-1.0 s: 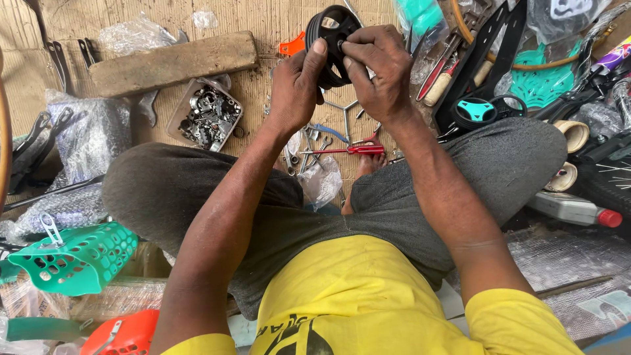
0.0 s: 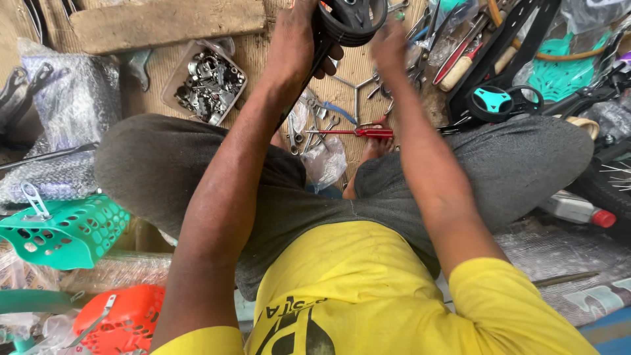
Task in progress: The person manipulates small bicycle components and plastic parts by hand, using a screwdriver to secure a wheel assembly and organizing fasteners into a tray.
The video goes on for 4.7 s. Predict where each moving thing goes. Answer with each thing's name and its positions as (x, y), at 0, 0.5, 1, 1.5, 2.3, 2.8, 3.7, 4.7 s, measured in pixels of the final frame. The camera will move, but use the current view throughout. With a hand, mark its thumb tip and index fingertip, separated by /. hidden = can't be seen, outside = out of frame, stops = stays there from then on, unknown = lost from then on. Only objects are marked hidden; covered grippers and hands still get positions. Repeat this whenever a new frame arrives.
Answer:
black training wheel with bracket: (345, 18) (362, 49) (362, 53) (362, 54) (358, 37) (334, 32) (338, 31) (338, 37)
blue-handled pliers: (330, 108) (330, 108) (330, 108) (330, 108) (330, 108) (317, 107) (414, 121) (439, 117)
left hand: outside/(339, 32) (346, 18)/(352, 61) (348, 23)/(351, 66) (350, 24)/(349, 73) (343, 23)/(345, 45) (343, 36)/(317, 37) (335, 37)/(325, 28) (344, 43)/(330, 17)
right hand: (377, 29)/(383, 15) (378, 39)/(375, 35) (373, 45)/(369, 44) (372, 45)/(371, 44) (358, 75)/(358, 63) (324, 120)/(323, 103) (412, 81)/(395, 85) (397, 151)/(390, 116)

